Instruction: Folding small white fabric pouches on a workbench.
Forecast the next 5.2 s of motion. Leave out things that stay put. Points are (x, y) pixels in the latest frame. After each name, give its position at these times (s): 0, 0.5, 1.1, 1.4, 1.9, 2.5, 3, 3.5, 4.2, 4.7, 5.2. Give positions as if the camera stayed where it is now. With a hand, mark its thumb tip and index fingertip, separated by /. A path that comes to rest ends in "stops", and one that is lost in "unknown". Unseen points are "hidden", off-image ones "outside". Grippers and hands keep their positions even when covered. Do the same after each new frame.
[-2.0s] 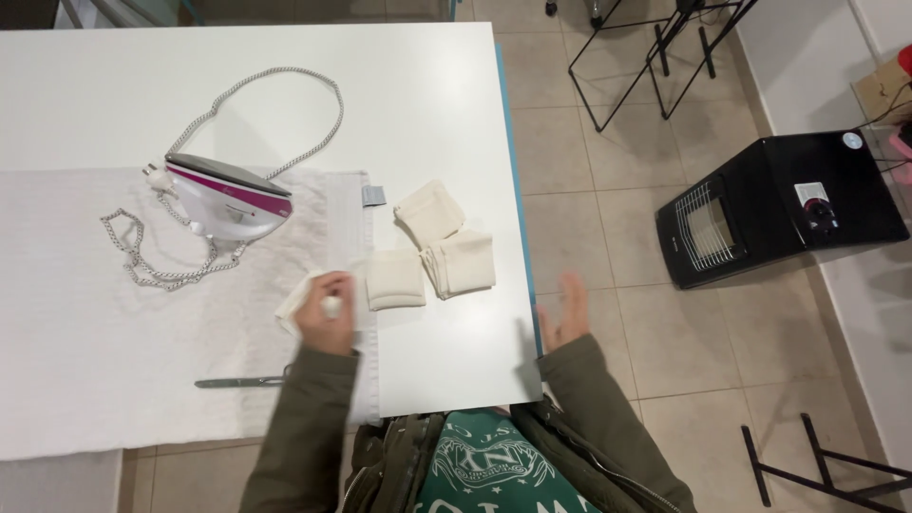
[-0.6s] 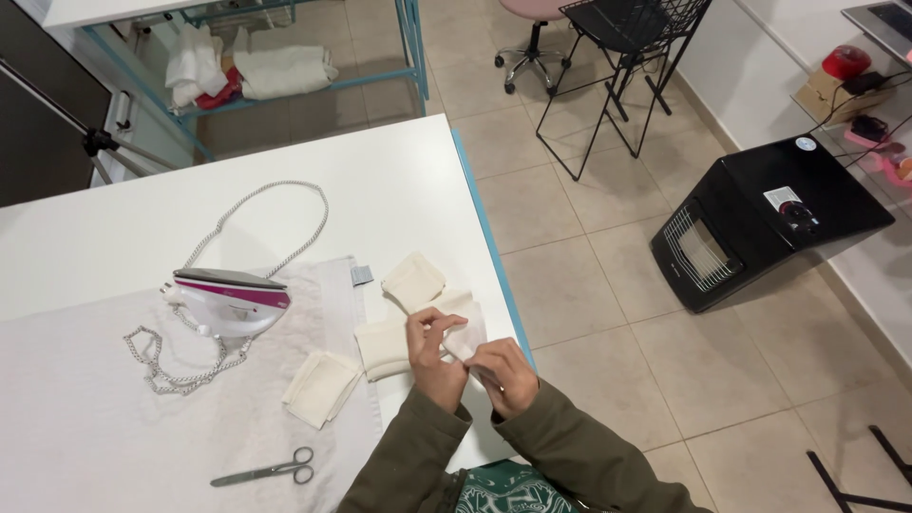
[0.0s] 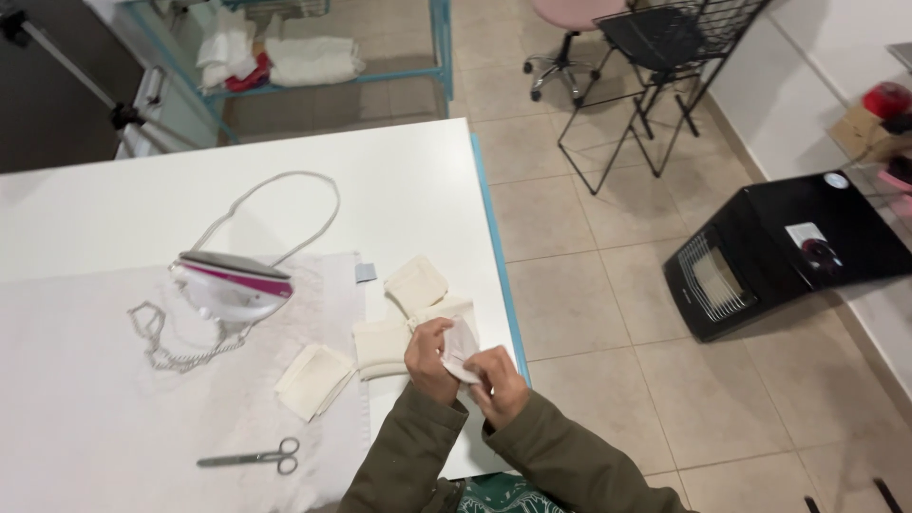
small white fabric pouch: (460, 351) (431, 367) (371, 386) (364, 397) (312, 405) (325, 388) (326, 403) (331, 403) (391, 383) (389, 371) (373, 353)
left hand: (457, 334)/(446, 329) (433, 379)/(444, 366) (377, 385)/(391, 397) (374, 382)/(388, 396) (347, 392)/(336, 368) (359, 393)/(344, 377) (384, 376)/(393, 370) (380, 372)/(383, 376) (410, 357)/(414, 369) (404, 353)/(403, 359) (383, 339)/(376, 351)
right hand: (475, 384)/(470, 365) (455, 350)/(451, 335) (438, 360)/(422, 387) (441, 356)/(424, 383) (429, 391)/(404, 377) (431, 367)/(427, 359) (407, 377)/(410, 367) (411, 386)/(413, 371) (537, 335)/(554, 309) (448, 349)/(444, 365) (415, 339)/(423, 340)

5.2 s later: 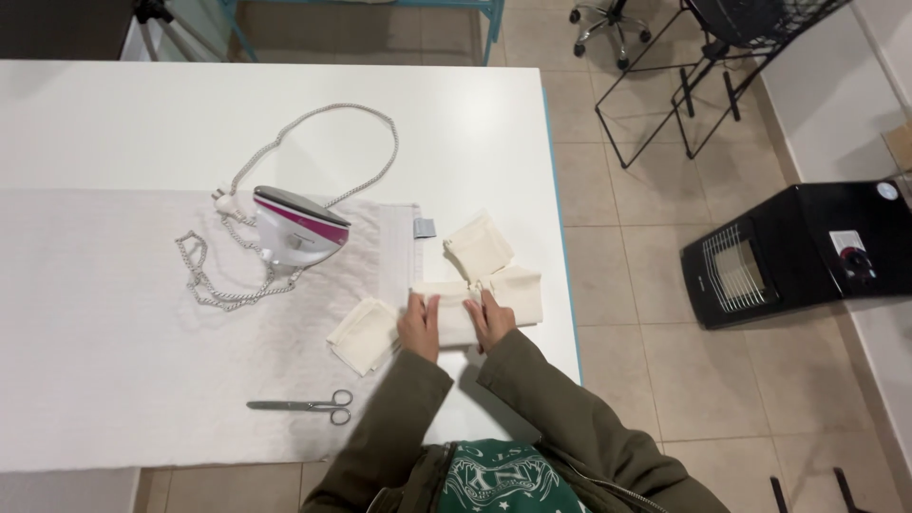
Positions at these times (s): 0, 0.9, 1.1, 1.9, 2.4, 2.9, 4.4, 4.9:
small white fabric pouch: (363, 335) (398, 310) (445, 314) (449, 329) (449, 331) (487, 337) (483, 388) (503, 392)
left hand: (437, 297)/(427, 308) (407, 316)/(389, 321) (441, 334)/(434, 327) (445, 315)/(431, 319) (443, 317)/(431, 300) (476, 350)/(486, 341) (436, 368)/(461, 355) (461, 375)/(490, 371)
right hand: (469, 302)/(475, 303) (437, 328)/(438, 321) (442, 319)/(439, 316) (459, 343)/(454, 324) (462, 336)/(462, 325) (487, 311)/(491, 297) (536, 364)/(511, 388) (537, 364)/(513, 375)

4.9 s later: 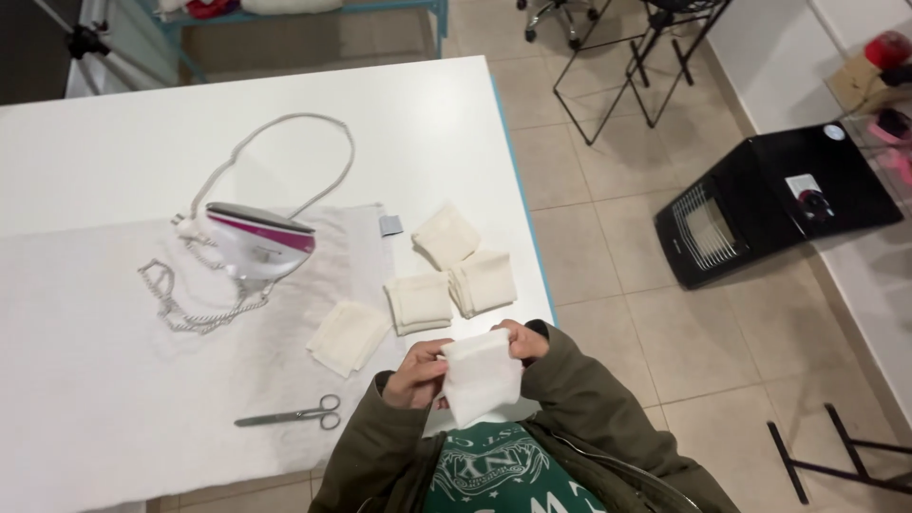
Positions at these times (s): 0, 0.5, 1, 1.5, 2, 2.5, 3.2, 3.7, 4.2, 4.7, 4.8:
small white fabric pouch: (480, 376) (449, 348) (451, 347) (459, 344) (451, 344) (451, 334) (463, 349) (485, 353) (518, 337) (527, 334) (517, 322)
left hand: (438, 365)/(466, 358) (444, 342)/(431, 312) (461, 357)/(461, 332) (448, 343)/(452, 322) (455, 343)/(455, 331) (416, 325)/(419, 321) (444, 317)/(444, 329) (470, 320)/(462, 335) (499, 320)/(500, 324) (500, 326)/(500, 320) (485, 319)/(487, 318)
right hand: (512, 345)/(492, 359) (469, 362)/(461, 356) (469, 362)/(466, 357) (469, 350)/(466, 331) (465, 351)/(464, 341) (480, 321)/(483, 304) (485, 321)/(484, 309) (493, 340)/(495, 328) (617, 305)/(608, 287) (552, 312)/(561, 303) (535, 320)/(557, 306)

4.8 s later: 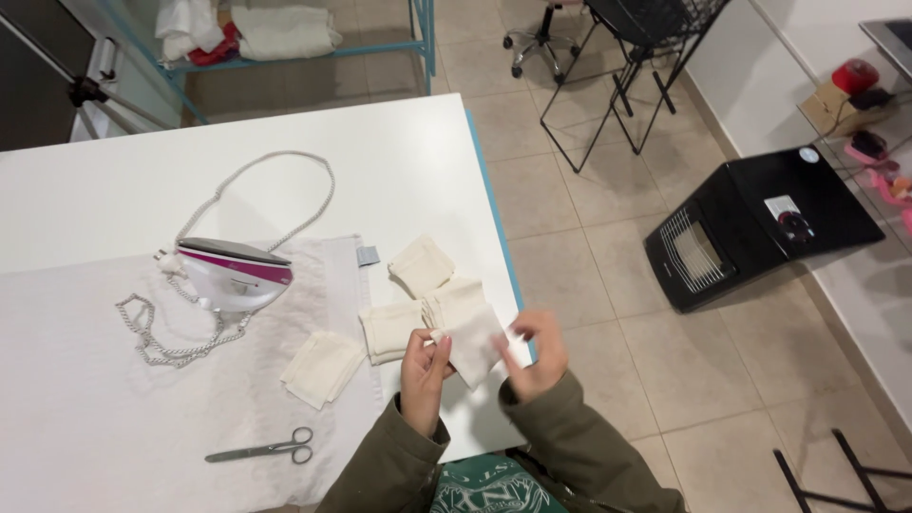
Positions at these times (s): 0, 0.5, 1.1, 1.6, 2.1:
small white fabric pouch: (476, 343) (432, 330) (437, 361) (421, 370) (412, 372)
left hand: (446, 342)/(448, 340) (431, 360)/(406, 323) (446, 344)/(448, 326) (432, 342)/(418, 337) (430, 351)/(397, 330)
right hand: (492, 341)/(511, 326) (435, 355)/(439, 346) (421, 394)/(427, 381) (407, 430)/(411, 414) (428, 375)/(441, 367)

